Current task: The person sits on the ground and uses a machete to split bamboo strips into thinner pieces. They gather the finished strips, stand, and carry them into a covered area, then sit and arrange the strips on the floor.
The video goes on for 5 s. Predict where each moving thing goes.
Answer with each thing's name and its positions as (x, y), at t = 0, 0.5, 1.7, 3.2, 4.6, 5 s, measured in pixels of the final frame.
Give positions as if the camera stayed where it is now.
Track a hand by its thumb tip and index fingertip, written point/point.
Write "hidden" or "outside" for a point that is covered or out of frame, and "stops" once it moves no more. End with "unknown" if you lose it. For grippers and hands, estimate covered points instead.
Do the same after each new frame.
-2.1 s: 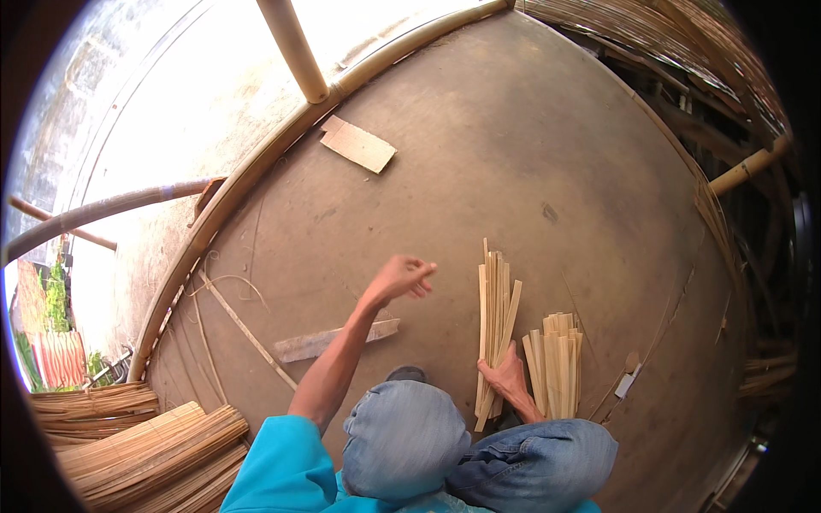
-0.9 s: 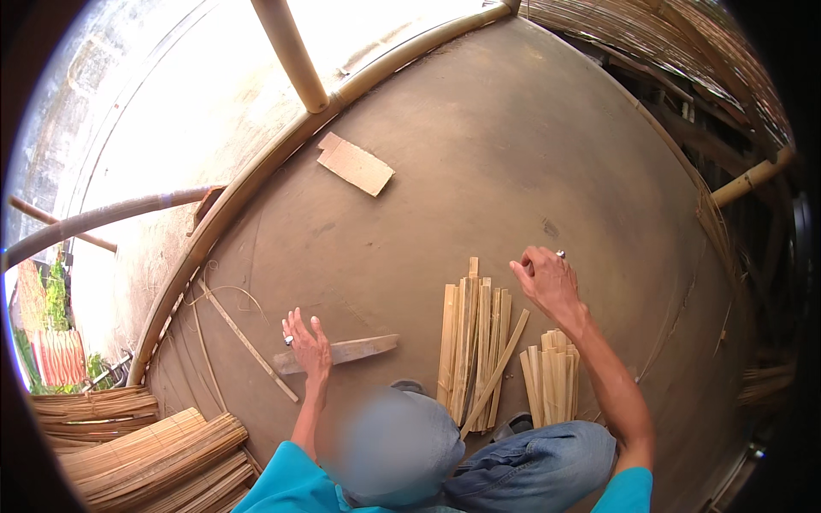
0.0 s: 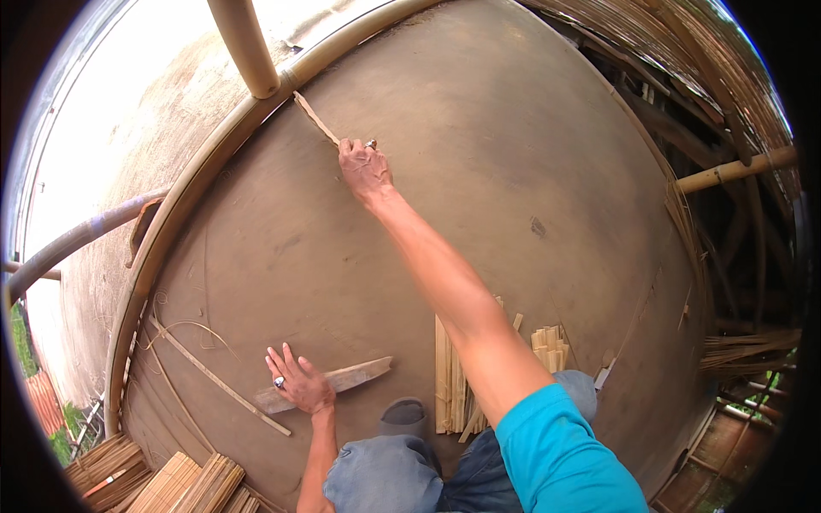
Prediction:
bundle of long bamboo strips: (455, 378) (455, 378) (455, 378) (431, 349) (339, 302) (362, 331)
piece of cardboard: (321, 124) (576, 211) (626, 369) (619, 372) stops
left hand: (300, 360)/(282, 346) (291, 361)/(276, 346) (413, 341)/(403, 335) (436, 344)/(425, 332) (342, 315)/(305, 275) (448, 376)/(448, 336)
right hand: (340, 160)/(344, 153) (573, 239)/(577, 243) (618, 373)/(616, 379) (442, 351)/(440, 346) (499, 328)/(501, 321) (491, 340)/(501, 321)

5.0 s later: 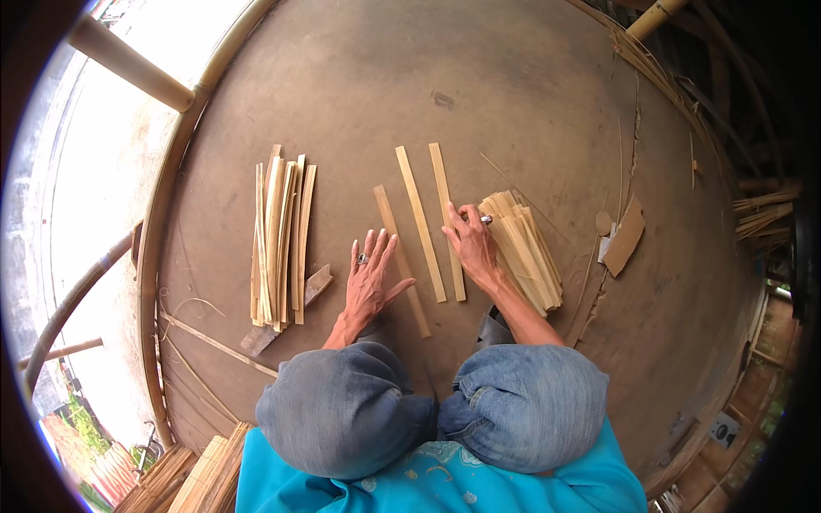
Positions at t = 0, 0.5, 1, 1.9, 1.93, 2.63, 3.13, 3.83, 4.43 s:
bundle of short bamboo strips: (522, 250) (522, 250) (522, 250) (522, 250) (522, 250) (518, 246) (546, 228) (546, 238) (546, 238)
reddish-tan bamboo strip: (403, 262) (392, 247) (387, 231) (384, 241) stops
left hand: (409, 279)/(389, 234) (403, 266)/(381, 220) (378, 239)/(367, 209) unknown
right hand: (445, 230)/(448, 206) (433, 241)/(437, 225) (408, 301)/(416, 280) (436, 288)/(429, 258) (435, 289)/(429, 260) (494, 259)/(506, 224) (528, 229)/(545, 200) (489, 222)/(500, 202) (423, 266)/(418, 267)

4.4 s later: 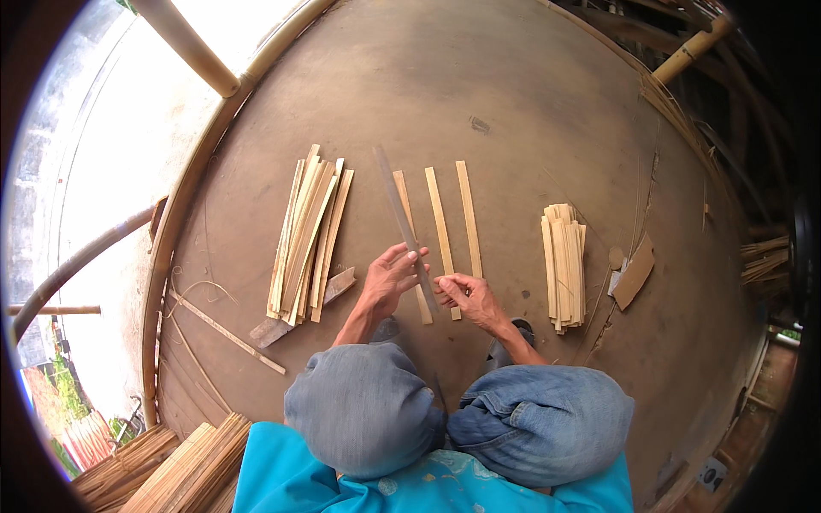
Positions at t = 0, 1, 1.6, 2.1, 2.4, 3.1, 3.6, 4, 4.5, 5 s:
pale bamboo strip: (443, 241) (441, 241) (375, 239) (381, 241) (376, 245) (379, 244) (389, 245) (419, 238) (421, 251) (374, 241)
dark grey bamboo strip: (407, 231) (463, 238) (442, 244) stops
left hand: (411, 254)/(412, 246) (452, 244)/(431, 248) (377, 236)/(371, 247) (377, 238)/(375, 249) (374, 242)/(372, 252) (377, 243)/(376, 253) (385, 240)/(389, 251) (412, 242)/(415, 247) (428, 258)/(426, 250) (382, 243)/(382, 237)
right hand: (446, 280)/(439, 281) (472, 288)/(468, 296) (449, 296)/(451, 294) (454, 297)/(457, 291) (448, 302)/(449, 273) (450, 303)/(448, 271) (439, 300)/(445, 276) (434, 300)/(437, 289) (434, 308)/(434, 308) (431, 298)/(427, 286)

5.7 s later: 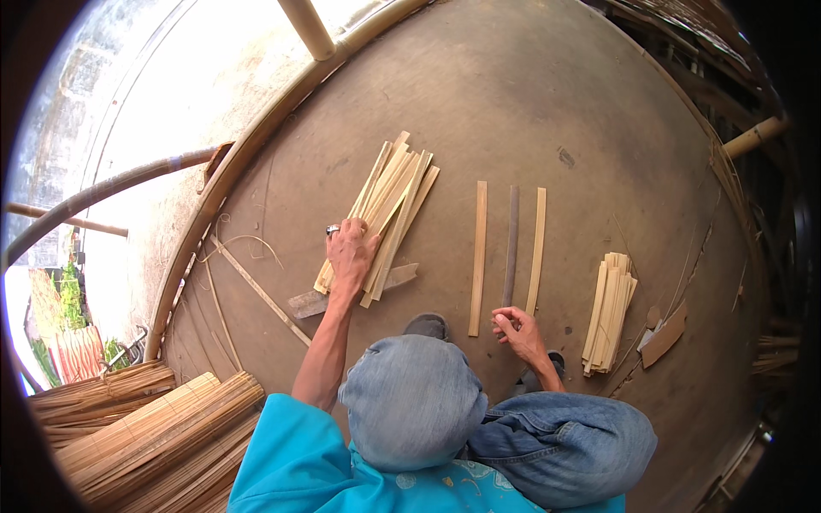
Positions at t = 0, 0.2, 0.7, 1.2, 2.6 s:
pale bamboo strip: hidden hidden (404, 219) (450, 250) (437, 248)
left hand: (375, 237)/(364, 229) (363, 227)/(352, 219) (407, 236)/(404, 230) (445, 267)/(442, 261) (414, 322)/(406, 319)
right hand: (499, 316)/(495, 314) (503, 316)/(500, 314) (504, 315)/(499, 314) (494, 318)/(488, 316) (438, 302)/(429, 272)

